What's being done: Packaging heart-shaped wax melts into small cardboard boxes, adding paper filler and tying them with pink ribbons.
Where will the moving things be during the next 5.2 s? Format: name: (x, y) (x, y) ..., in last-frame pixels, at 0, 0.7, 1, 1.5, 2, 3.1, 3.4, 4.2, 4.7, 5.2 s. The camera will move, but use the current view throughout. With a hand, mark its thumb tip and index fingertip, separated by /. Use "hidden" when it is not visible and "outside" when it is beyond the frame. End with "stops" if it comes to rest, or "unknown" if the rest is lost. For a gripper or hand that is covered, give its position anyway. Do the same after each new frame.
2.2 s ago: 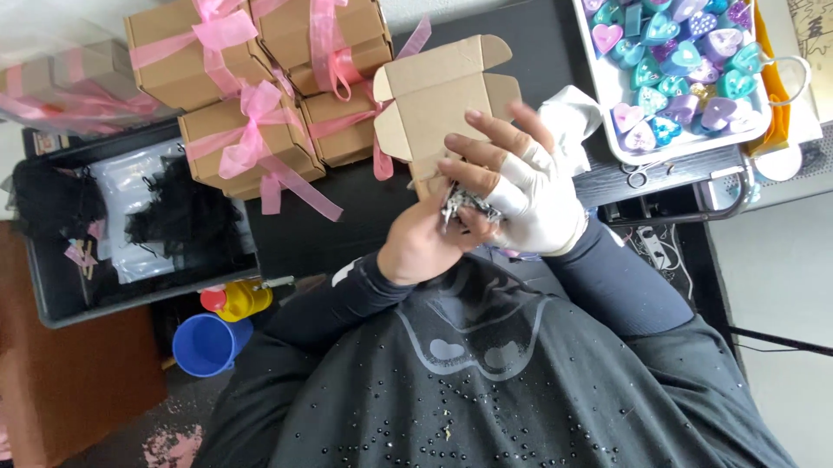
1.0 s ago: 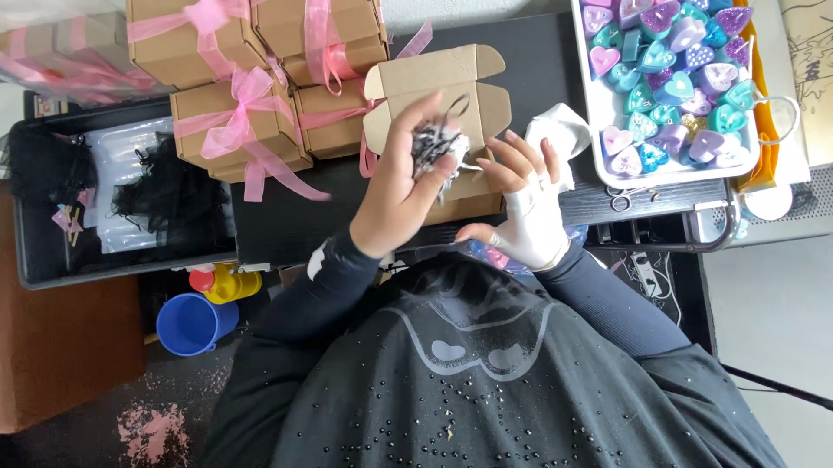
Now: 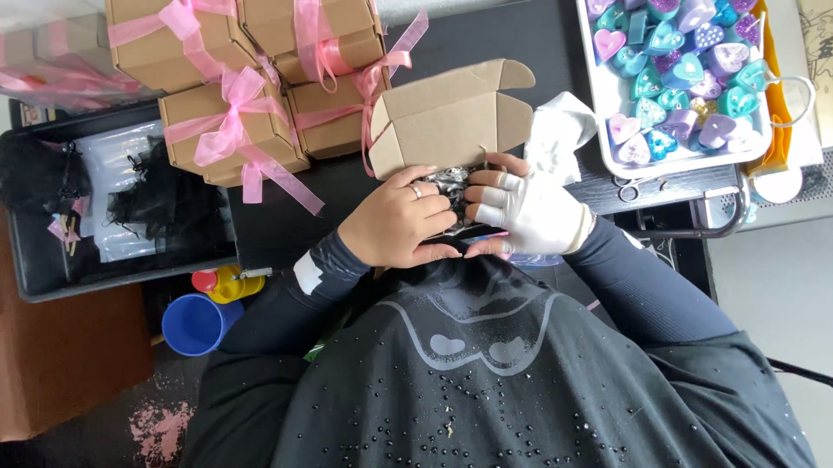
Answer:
left hand: (457, 255)/(446, 225) (465, 255)/(459, 218) (453, 251)/(439, 218) (461, 256)/(455, 214) (455, 259)/(445, 221) (453, 252)/(434, 228) (444, 242)/(428, 224) (441, 239)/(417, 218) (441, 242)/(427, 229) (437, 234)/(411, 215)
right hand: (471, 255)/(471, 213) (471, 262)/(467, 215) (484, 258)/(482, 211) (487, 240)/(495, 199) (485, 230)/(496, 199) (484, 244)/(487, 220) (485, 237)/(494, 211) (464, 242)/(470, 222) (474, 236)/(479, 220) (468, 263)/(486, 208)

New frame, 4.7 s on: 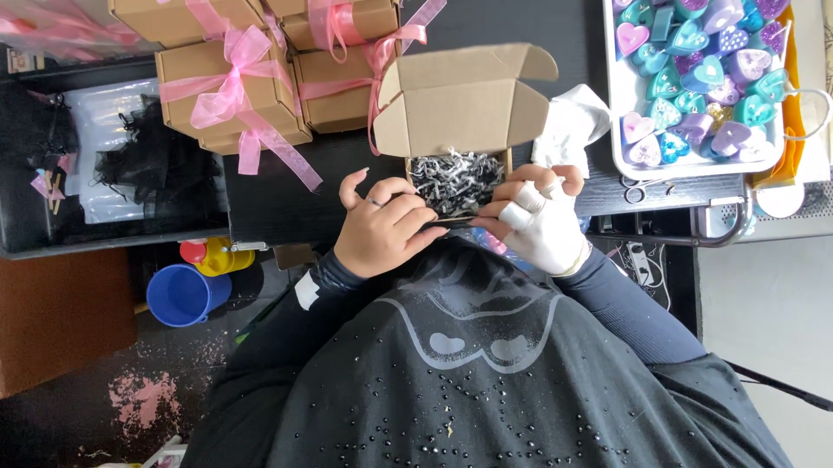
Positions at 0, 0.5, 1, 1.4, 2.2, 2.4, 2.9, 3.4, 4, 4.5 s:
black and white shredded paper filler: (456, 182) (454, 185) hidden hidden (448, 188) (450, 188) (454, 176) (453, 179) (454, 184) (502, 145)
open cardboard box: (458, 139) (457, 139) (454, 138) (452, 138) (448, 135) (453, 132) (454, 128) (452, 128) (452, 139) (469, 102)
left hand: (444, 232)/(429, 217) (439, 223)/(415, 202) (440, 233)/(402, 191) (441, 225)/(406, 172) (460, 223)/(448, 161) (458, 226)/(446, 163) (448, 230)/(439, 205) (436, 228)/(422, 210) (450, 226)/(423, 178) (480, 205)/(476, 189)
right hand: (477, 228)/(484, 211) (470, 255)/(493, 200) (418, 261)/(415, 190) (428, 266)/(426, 205) (443, 257)/(445, 189) (458, 244)/(461, 193) (470, 230)/(476, 200) (478, 230)/(488, 187) (473, 231)/(476, 199) (699, 131)/(725, 120)

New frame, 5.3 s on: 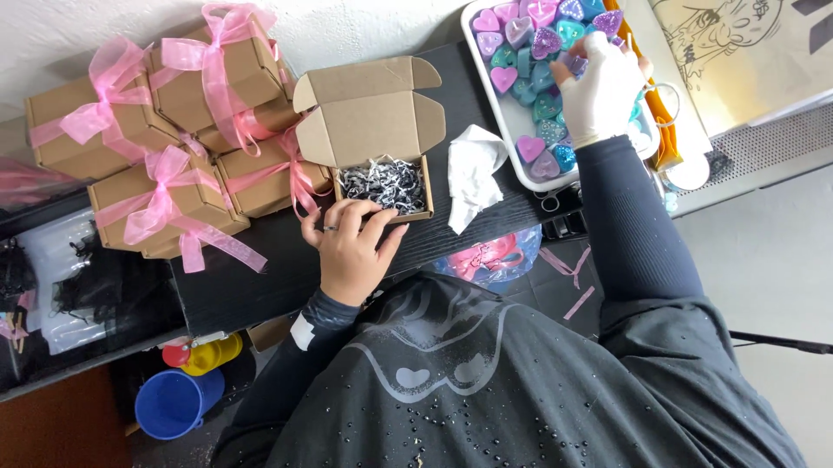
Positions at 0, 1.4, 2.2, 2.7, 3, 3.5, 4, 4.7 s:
white wiping cloth: (475, 173) (476, 159) (469, 164) (469, 164) (469, 164) (469, 164) (461, 153) (416, 246)
red glitter heart wax melt: hidden (450, 233) (450, 233) (450, 233) (450, 233) (446, 236) (384, 249) (399, 246)
purple and teal heart wax melt: (608, 23) (608, 23) (608, 23) (560, 36) (495, 171) (469, 229) (396, 227) (396, 227)
left hand: (402, 227)/(391, 214) (400, 220)/(393, 213) (400, 221)/(390, 206) (397, 219)/(379, 197) (420, 237)/(410, 217) (449, 250)/(442, 218) (394, 262)/(381, 227) (409, 257)/(404, 216)
right hand: (557, 65)/(571, 60) (480, 221)/(467, 193) (542, 74)/(566, 51) (554, 47)/(576, 28) (504, 187)/(501, 141) (484, 250)/(467, 212) (468, 180)/(473, 150) (427, 267)/(429, 226)

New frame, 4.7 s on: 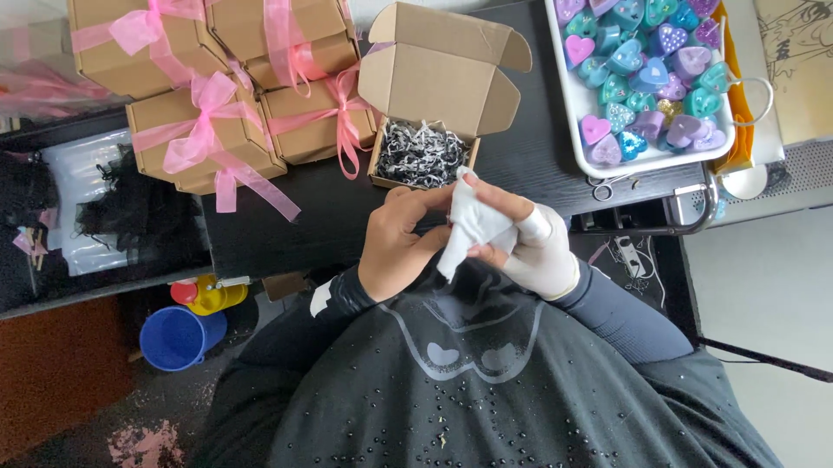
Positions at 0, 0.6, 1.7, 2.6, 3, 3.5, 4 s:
open cardboard box: (433, 107) (433, 107) (433, 107) (432, 118) (466, 112) stops
white wiping cloth: (474, 224) (491, 239) (487, 212) (521, 226) (541, 199) (536, 201) (534, 239)
red glitter heart wax melt: (448, 221) (463, 220) (487, 221) (406, 157) (419, 149) (399, 216) (403, 206)
purple and teal heart wax melt: (494, 199) (494, 199) (494, 199) (494, 199) (494, 199) (494, 199) (498, 216)
left hand: (453, 234)/(458, 190) (450, 240)/(459, 198) (475, 248)/(469, 213) (403, 171)/(396, 146) (415, 166)/(401, 145) (397, 232)/(391, 207) (405, 221)/(401, 194)
right hand: (473, 247)/(484, 204) (476, 253)/(505, 247) (516, 212)/(469, 201) (514, 248)/(527, 239) (532, 207)/(537, 204) (505, 232)/(532, 188) (499, 252)/(516, 233)

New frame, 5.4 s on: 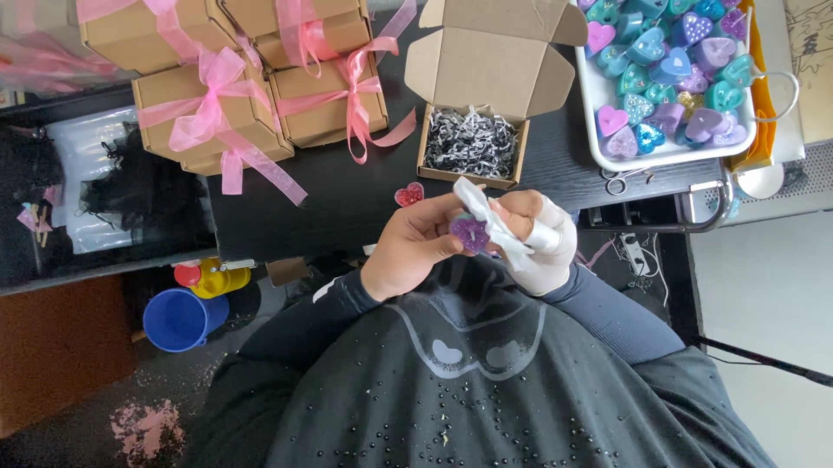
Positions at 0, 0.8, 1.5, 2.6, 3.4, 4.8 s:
white wiping cloth: (492, 221) (486, 192) (547, 187) (609, 122) stops
purple and teal heart wax melt: (469, 234) (479, 227) (398, 206) (416, 188) stops
black organza pouch: hidden hidden hidden hidden (87, 197) (334, 213)
black organza pouch: hidden hidden hidden hidden (32, 206) (301, 221)
left hand: (455, 241)/(472, 197) (472, 251)/(471, 215) (397, 224)/(394, 193) (263, 206)/(251, 196) (100, 200)/(75, 218) (351, 266)/(321, 196)
right hand: (480, 237)/(487, 210) (521, 216)/(477, 198) (549, 198)/(552, 187) (578, 170)/(571, 141) (592, 155)/(592, 140) (474, 210)/(469, 193)

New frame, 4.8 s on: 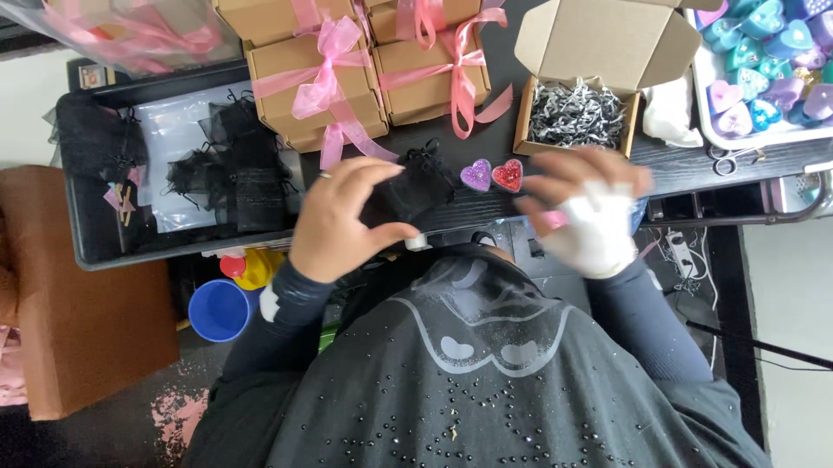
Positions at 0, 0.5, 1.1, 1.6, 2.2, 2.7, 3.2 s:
purple and teal heart wax melt: (476, 175) (476, 175) (500, 221) (439, 198) (511, 227) (479, 221) (459, 208)
black organza pouch: (406, 190) (434, 180) (407, 172) (380, 195) (455, 220) (452, 220) (453, 208)
black organza pouch: (424, 172) (453, 158) stops
left hand: (419, 244)/(396, 172) (449, 205)/(425, 132) (412, 181)/(366, 127) (407, 199)/(343, 137) (460, 239)/(470, 170) (459, 236)/(464, 199) (465, 232)/(458, 173)
right hand: (537, 195)/(536, 176) (483, 181)/(469, 144) (490, 246)/(496, 198) (436, 222)/(437, 174) (500, 250)/(508, 202) (472, 256)/(485, 198) (453, 243)/(467, 181)

